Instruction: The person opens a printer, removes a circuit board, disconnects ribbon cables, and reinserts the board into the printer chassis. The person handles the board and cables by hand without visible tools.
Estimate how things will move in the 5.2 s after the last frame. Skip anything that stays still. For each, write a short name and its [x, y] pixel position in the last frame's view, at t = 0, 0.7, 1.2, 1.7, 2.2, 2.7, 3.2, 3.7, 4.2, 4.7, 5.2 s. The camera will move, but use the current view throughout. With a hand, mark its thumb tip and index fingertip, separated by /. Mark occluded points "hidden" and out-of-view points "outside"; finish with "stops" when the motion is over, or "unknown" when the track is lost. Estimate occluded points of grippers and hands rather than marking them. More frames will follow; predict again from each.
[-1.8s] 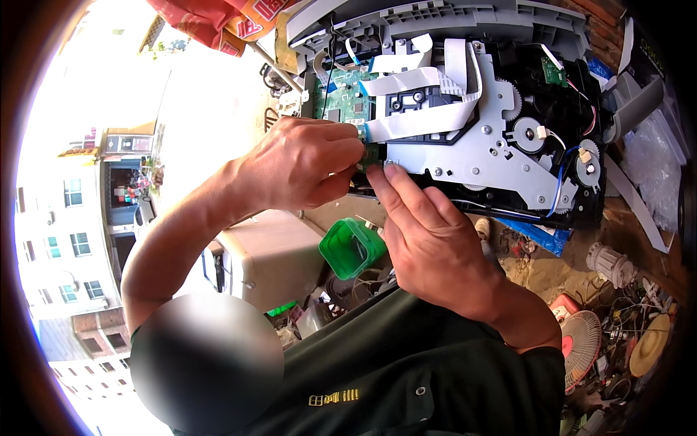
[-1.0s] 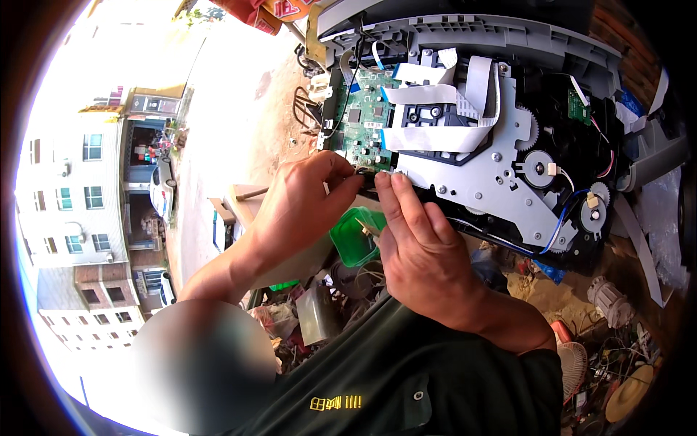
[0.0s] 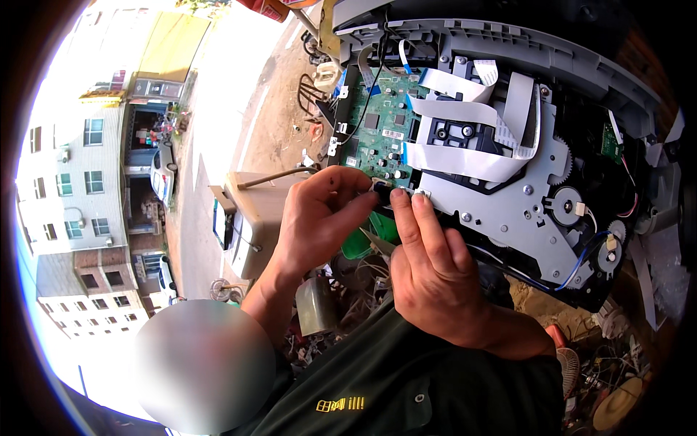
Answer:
small green circuit board: [379, 243] [388, 250] [389, 252] [398, 257] [404, 266] [397, 255] [389, 246] [389, 240] [388, 236] stops
white plug with thin wires: hidden [383, 186] [381, 185] [383, 204] [390, 207] [381, 188] stops
left hand: [369, 198]/[366, 192] [376, 200]/[375, 195] [374, 200]/[365, 193] [382, 226]/[380, 208] [387, 235]/[391, 212] [360, 208]/[356, 183] [348, 188]/[364, 172] [352, 187]/[363, 174] [357, 186]/[369, 172] [358, 187]/[370, 175] [362, 185]/[376, 175]
right hand: [402, 252]/[416, 251] [405, 252]/[418, 254] [407, 255]/[423, 266] [415, 258]/[430, 267] [409, 268]/[425, 271] [414, 266]/[425, 269] [409, 254]/[424, 262] [409, 251]/[424, 260] [409, 249]/[423, 257] [406, 247]/[421, 254] [405, 247]/[420, 251]

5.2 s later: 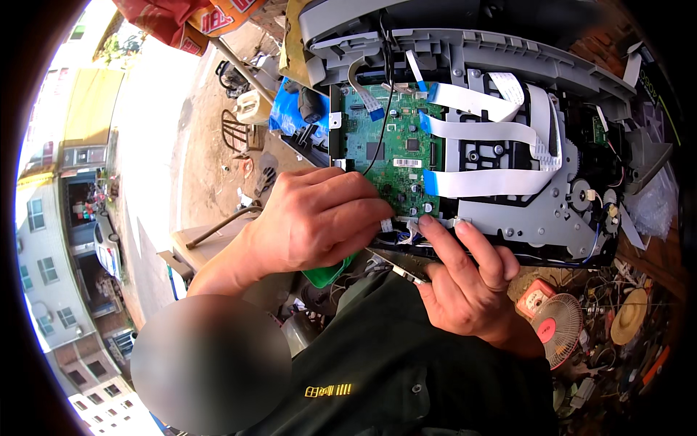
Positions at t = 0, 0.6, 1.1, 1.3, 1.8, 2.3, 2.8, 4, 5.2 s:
small green circuit board: [402, 265] [408, 266] [404, 269] [401, 268] [397, 266] [394, 267] [397, 269] [401, 266] [418, 260]
left hand: [364, 224]/[384, 211] [368, 223]/[385, 211] [361, 225]/[383, 211] [362, 224]/[381, 211] [352, 230]/[379, 209] [351, 228]/[374, 211] [354, 228]/[374, 213] [346, 229]/[355, 199] [364, 222]/[379, 213]

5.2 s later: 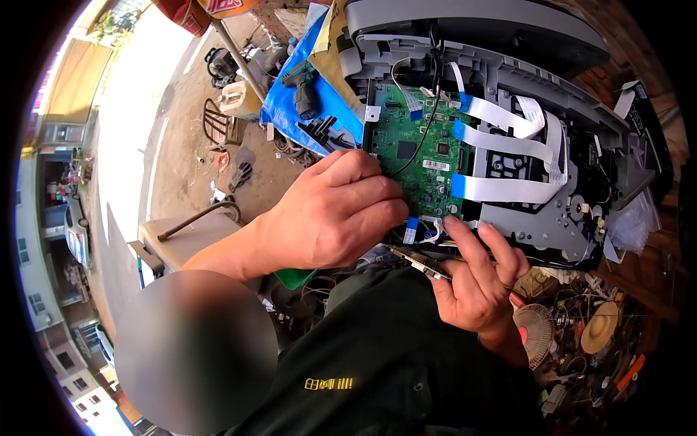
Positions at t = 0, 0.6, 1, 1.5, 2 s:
left hand: [378, 221]/[398, 213] [372, 223]/[389, 214] [347, 216]/[372, 209] [350, 221]/[377, 206] [356, 221]/[383, 208]

